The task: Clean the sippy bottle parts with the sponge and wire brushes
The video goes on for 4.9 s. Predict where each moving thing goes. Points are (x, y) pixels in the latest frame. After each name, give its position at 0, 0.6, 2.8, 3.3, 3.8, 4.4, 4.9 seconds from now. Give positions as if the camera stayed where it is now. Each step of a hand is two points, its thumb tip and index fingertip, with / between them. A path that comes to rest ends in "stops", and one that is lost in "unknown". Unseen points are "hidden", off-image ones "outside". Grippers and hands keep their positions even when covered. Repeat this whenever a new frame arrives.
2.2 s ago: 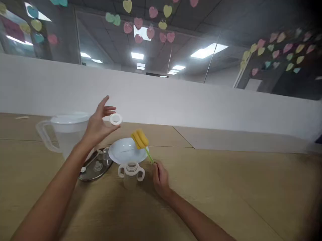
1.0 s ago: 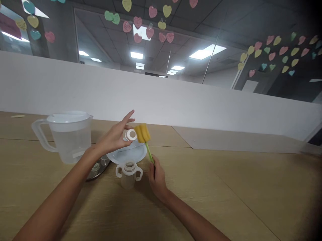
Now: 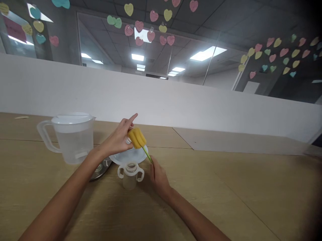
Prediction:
white bottle collar ring: (129, 140) (128, 141) hidden (97, 168) stops
yellow sponge brush with green handle: (143, 147) (143, 148) hidden (155, 144) (155, 147) (157, 145) (167, 140)
clear sippy bottle with white handles: (131, 175) (131, 175) (131, 175) (131, 175) (131, 175) (133, 176) (125, 131)
left hand: (134, 143)/(137, 115) (133, 144)/(135, 124) unknown

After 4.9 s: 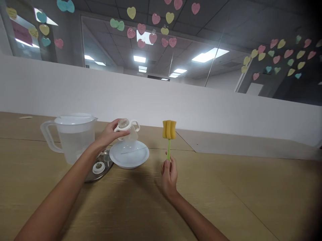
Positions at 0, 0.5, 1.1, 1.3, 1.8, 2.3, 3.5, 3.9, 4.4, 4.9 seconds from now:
yellow sponge brush with green handle: (169, 141) (143, 150) (148, 154) (148, 155) (145, 150) (155, 143) (154, 144) (153, 144) (153, 144) (124, 171)
clear sippy bottle with white handles: (127, 132) (126, 136) (133, 137) (133, 139) (116, 129) (131, 141) (135, 155) (133, 142) (128, 136) (108, 117)
left hand: (130, 131)/(128, 123) (126, 138)/(134, 131) (132, 143)/(143, 137) (132, 145)/(144, 140) (117, 133)/(125, 126) (137, 140)/(134, 132) (138, 162)/(143, 146) (132, 145)/(140, 137) (130, 142)/(138, 144) (115, 116)/(107, 111)
right hand: (167, 161)/(164, 154) (154, 164)/(148, 161) (155, 164)/(152, 161) (154, 165)/(152, 163) (154, 165)/(155, 163) (158, 160)/(157, 164) (158, 159)/(156, 163) (157, 160)/(156, 163) (157, 159)/(156, 163) (143, 181)/(142, 182)

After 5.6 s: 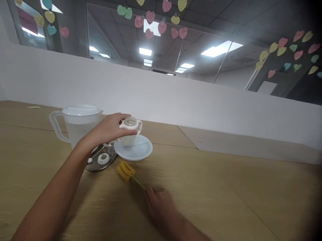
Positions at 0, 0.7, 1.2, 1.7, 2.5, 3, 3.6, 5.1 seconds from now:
yellow sponge brush with green handle: (132, 177) (163, 156) (170, 135) (165, 138) (176, 145) (169, 177) (148, 174) (124, 174)
clear sippy bottle with white handles: (129, 131) (125, 130) (124, 131) (123, 129) (124, 129) (125, 128) (123, 130) (115, 132)
left hand: (138, 130)/(135, 121) (134, 129)/(131, 125) (131, 129)/(129, 124) (132, 128)/(129, 122) (132, 127)/(127, 122) (132, 128)/(128, 122) (131, 129)/(127, 124) (122, 132)/(120, 124)
right hand: (148, 193)/(147, 194) (173, 162)/(174, 163) (169, 146)/(171, 143) (163, 146)/(166, 143) (184, 150)/(182, 149) (189, 189)/(180, 187) (165, 187)/(160, 181) (135, 200)/(131, 188)

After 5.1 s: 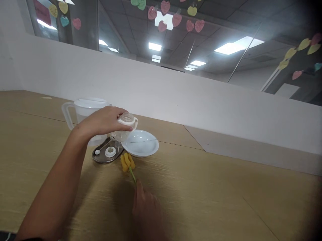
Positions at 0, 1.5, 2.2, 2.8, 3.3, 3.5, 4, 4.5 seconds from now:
yellow sponge brush with green handle: (130, 169) (159, 137) (159, 139) (157, 148) (154, 143) (158, 146) (168, 135) (172, 132)
clear sippy bottle with white handles: (124, 127) (132, 124) (135, 125) (139, 130) (140, 131) (146, 136) (138, 125) (142, 126)
left hand: (132, 128)/(130, 120) (137, 132)/(138, 123) (134, 128)/(143, 120) (138, 135)/(149, 133) (142, 136)/(153, 133) (145, 141)/(158, 139) (138, 129)/(147, 131) (145, 132)/(150, 135)
right hand: (140, 195)/(136, 183) (172, 152)/(167, 152) (171, 152)/(164, 153) (166, 157)/(160, 153) (163, 155)/(159, 147) (164, 154)/(160, 150) (181, 151)/(176, 151) (184, 150)/(179, 148)

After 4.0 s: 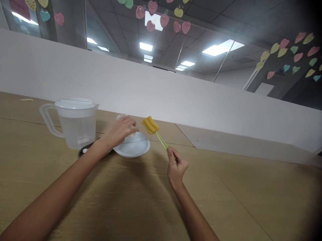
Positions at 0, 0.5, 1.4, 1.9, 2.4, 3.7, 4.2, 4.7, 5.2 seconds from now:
yellow sponge brush with green handle: (156, 133) (161, 131) (148, 146) (146, 143) (147, 144) (152, 141) (158, 132) (155, 135) (153, 135)
clear sippy bottle with white handles: (127, 125) (130, 126) (132, 136) (127, 130) (129, 132) (125, 125) (126, 126) (128, 136) (127, 140)
left hand: (127, 129)/(137, 131) (134, 131)/(139, 134) (133, 140)/(145, 134) (124, 131)/(136, 125) (128, 134)/(140, 129) (127, 130)/(132, 135) (129, 133)/(132, 119) (132, 136)/(134, 129) (131, 137)/(132, 135)
right hand: (170, 149)/(165, 149) (172, 147)/(168, 146) (161, 157)/(156, 155) (166, 155)/(161, 156) (162, 156)/(158, 157) (173, 152)/(169, 154) (173, 146)/(170, 149) (170, 146)/(165, 149) (169, 146)/(165, 150)

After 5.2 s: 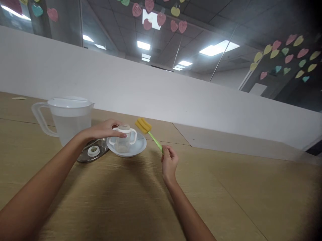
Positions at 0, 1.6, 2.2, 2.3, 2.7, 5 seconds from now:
yellow sponge brush with green handle: (149, 133) (147, 138) (102, 168) (106, 174) (112, 174) (144, 176)
clear sippy bottle with white handles: (123, 139) (106, 128) (96, 121) (95, 122) (95, 123) (101, 130)
left hand: (127, 135)/(128, 134) (108, 127)/(115, 114) (97, 119)/(103, 105) (97, 120)/(103, 106) (99, 121)/(104, 108) (105, 127)/(109, 117)
right hand: (165, 145)/(161, 148) (154, 166)/(153, 154) (109, 199)/(102, 183) (115, 204)/(108, 189) (116, 210)/(106, 193) (169, 198)/(156, 186)

